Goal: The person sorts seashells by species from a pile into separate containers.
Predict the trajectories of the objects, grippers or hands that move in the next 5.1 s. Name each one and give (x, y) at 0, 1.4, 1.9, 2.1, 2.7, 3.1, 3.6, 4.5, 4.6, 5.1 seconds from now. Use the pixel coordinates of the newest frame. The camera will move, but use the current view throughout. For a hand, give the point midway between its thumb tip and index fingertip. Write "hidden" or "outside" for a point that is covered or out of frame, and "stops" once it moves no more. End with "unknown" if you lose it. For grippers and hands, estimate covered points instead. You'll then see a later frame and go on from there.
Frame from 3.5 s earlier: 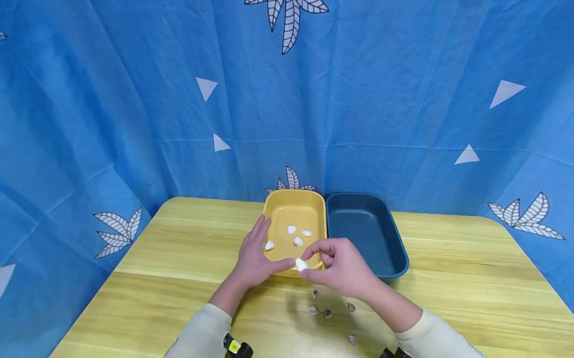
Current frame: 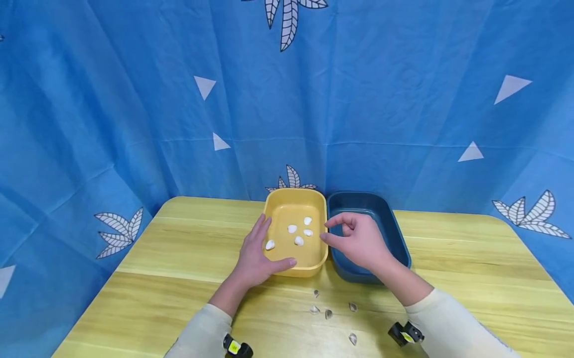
small brownish seashell: (352, 306) (352, 306) (352, 306) (352, 307) (351, 307) (351, 307) (350, 309) (327, 268) stops
right hand: (324, 231) (353, 302) (353, 305) (354, 305) (354, 307) (353, 306) (354, 307) (354, 295) (350, 296) (336, 292)

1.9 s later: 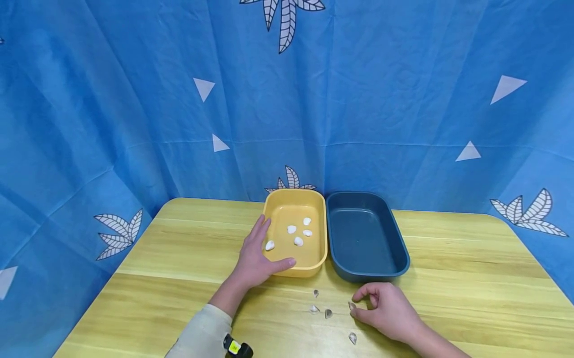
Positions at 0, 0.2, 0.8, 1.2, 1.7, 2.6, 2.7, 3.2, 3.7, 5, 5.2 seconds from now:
small brownish seashell: (352, 305) (352, 306) (351, 306) (350, 306) (350, 308) (326, 268) (326, 268) (326, 268) (326, 268) (326, 272) (324, 277)
right hand: (353, 304) (353, 305) (353, 306) (352, 305) (353, 306) (353, 294) (349, 295) (336, 292) (329, 291) (323, 284) (322, 289)

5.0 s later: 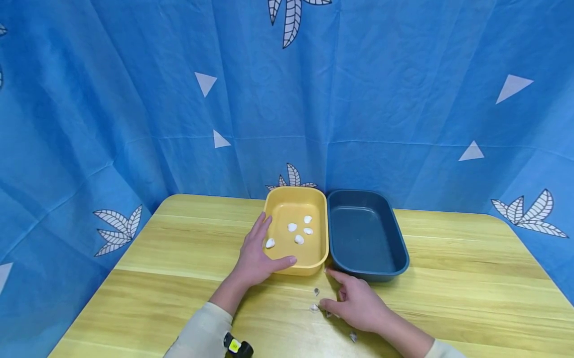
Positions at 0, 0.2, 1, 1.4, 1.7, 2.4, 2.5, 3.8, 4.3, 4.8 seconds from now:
small brownish seashell: (327, 271) (326, 276) (339, 295) (338, 296) (332, 300) (331, 300) (331, 298) (331, 297) (333, 299) (339, 287)
right hand: (324, 283) (323, 288) (339, 297) (338, 296) (342, 294) (332, 301) (332, 300) (332, 296) (334, 299) (339, 287)

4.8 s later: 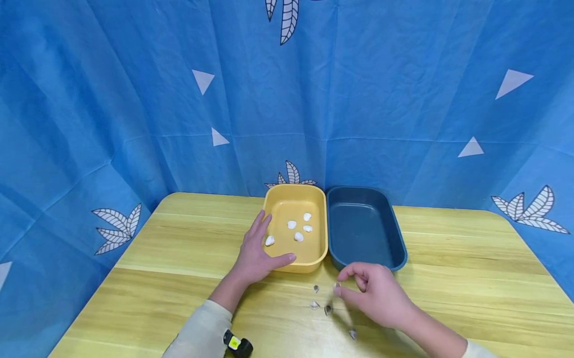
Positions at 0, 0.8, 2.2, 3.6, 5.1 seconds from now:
small brownish seashell: (338, 284) (349, 222) (335, 235) stops
right hand: (338, 284) (349, 223) (345, 212) (329, 290) (328, 311)

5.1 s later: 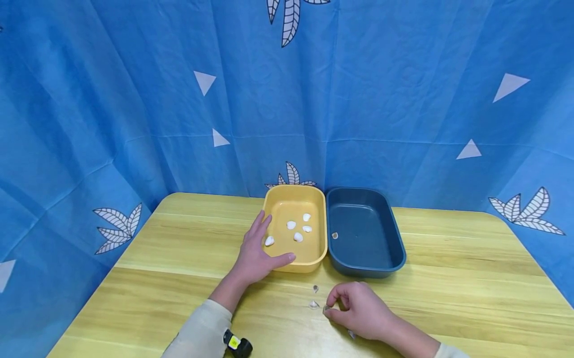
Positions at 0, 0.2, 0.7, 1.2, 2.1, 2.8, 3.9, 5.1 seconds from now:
small gray and white seashell: (326, 309) (325, 310) (330, 294) (338, 254) (345, 218) (347, 226) stops
right hand: (327, 310) (327, 309) (332, 294) (340, 256) (348, 220) (350, 220) (355, 299) (351, 333)

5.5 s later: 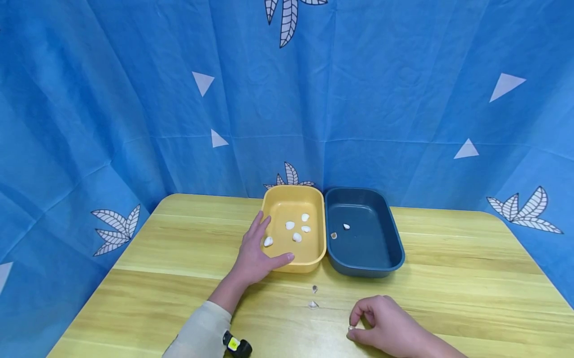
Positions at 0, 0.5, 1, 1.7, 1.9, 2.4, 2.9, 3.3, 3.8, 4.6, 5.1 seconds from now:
small pale pointed seashell: (351, 329) (351, 332) (350, 331) (348, 334) (350, 335) (348, 338) (349, 339) (347, 338) (348, 338) (350, 338) (356, 299)
right hand: (350, 329) (350, 330) (351, 331) (350, 331) (348, 331) (351, 335) (352, 338) (351, 339) (348, 339) (350, 336) (357, 300)

